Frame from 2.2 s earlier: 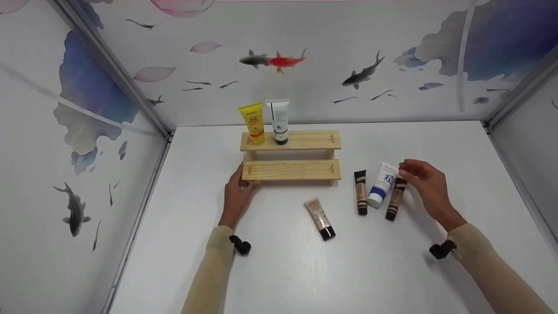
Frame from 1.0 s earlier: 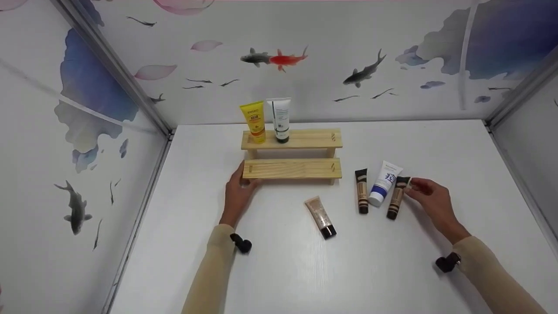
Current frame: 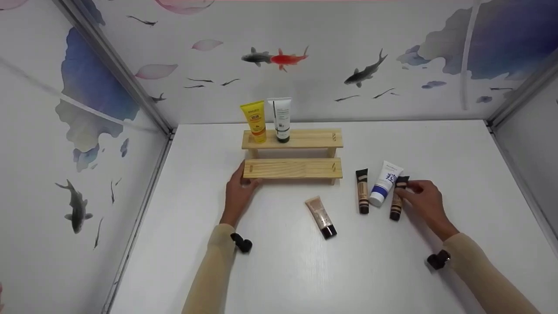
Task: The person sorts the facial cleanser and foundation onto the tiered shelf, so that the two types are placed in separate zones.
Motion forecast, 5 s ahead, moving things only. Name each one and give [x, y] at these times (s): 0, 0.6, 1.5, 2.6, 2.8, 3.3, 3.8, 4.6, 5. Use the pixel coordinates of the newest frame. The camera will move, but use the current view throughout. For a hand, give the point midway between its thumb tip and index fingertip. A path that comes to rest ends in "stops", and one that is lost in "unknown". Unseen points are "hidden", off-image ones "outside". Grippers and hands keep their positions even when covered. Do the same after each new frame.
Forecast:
slim brown foundation tube with black ends: [398, 198] [414, 196] [421, 181] [403, 162] [397, 161] [377, 160] [358, 159] [334, 157] [321, 156]
right hand: [404, 187] [413, 184] [424, 173] [407, 157] [402, 156] [382, 155] [363, 154] [339, 152] [327, 151]

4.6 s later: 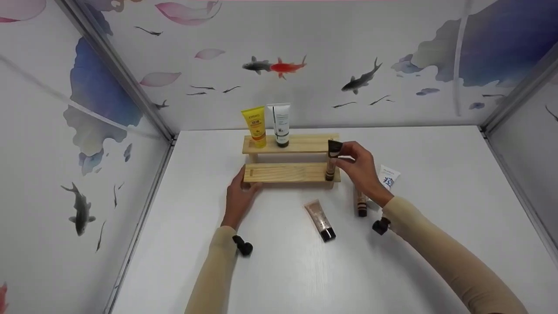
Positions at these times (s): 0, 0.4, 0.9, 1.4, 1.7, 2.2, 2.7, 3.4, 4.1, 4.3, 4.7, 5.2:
slim brown foundation tube with black ends: [332, 160] [320, 160] [307, 161] [294, 162] [287, 161] [274, 161] [265, 160] [260, 160] stops
right hand: [337, 156] [325, 155] [311, 156] [298, 157] [291, 157] [277, 156] [268, 155] [262, 156] [261, 158] [261, 157] [263, 158] [270, 158]

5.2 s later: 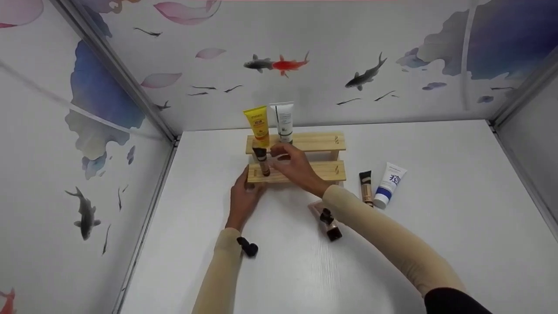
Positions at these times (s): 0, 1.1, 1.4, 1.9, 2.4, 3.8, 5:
right hand: [274, 158] [316, 172] [328, 180] [334, 192] [335, 207] [327, 217] [334, 212]

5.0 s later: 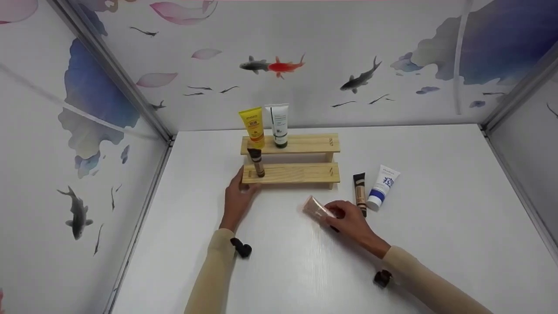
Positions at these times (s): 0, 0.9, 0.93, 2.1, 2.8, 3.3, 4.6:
pinkish beige foundation tube with black cap: [323, 215] [326, 200] [326, 199] [317, 177] [298, 170] [289, 166] [282, 164]
right hand: [328, 213] [330, 200] [330, 199] [322, 179] [303, 172] [294, 167] [288, 165]

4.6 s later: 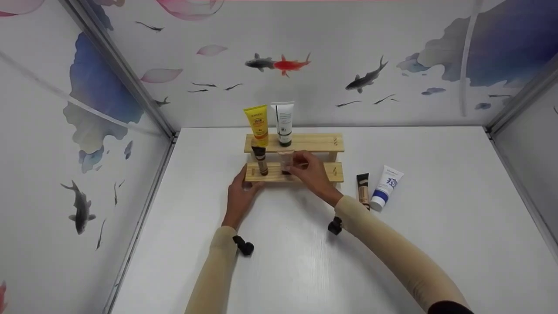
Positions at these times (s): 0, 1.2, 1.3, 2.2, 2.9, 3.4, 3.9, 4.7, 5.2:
white and blue facial cleanser tube: [385, 188] [385, 188] [385, 188] [385, 188] [385, 188] [385, 188] [387, 187] [386, 188] [399, 180]
right hand: [292, 164] [338, 164] [344, 165] [380, 173] [395, 187] [394, 188] [392, 185] [388, 185] [399, 179]

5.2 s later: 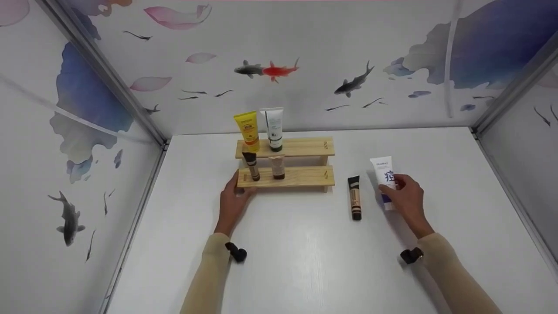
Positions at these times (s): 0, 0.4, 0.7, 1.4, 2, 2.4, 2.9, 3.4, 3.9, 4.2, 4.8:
white and blue facial cleanser tube: [386, 182] [387, 179] [386, 176] [375, 167] [370, 161] [363, 157] [357, 154] [355, 149] [352, 144] [350, 140] [345, 136]
right hand: [389, 181] [391, 176] [390, 173] [380, 165] [374, 159] [367, 155] [362, 153] [359, 150] [357, 145] [355, 142] [349, 138]

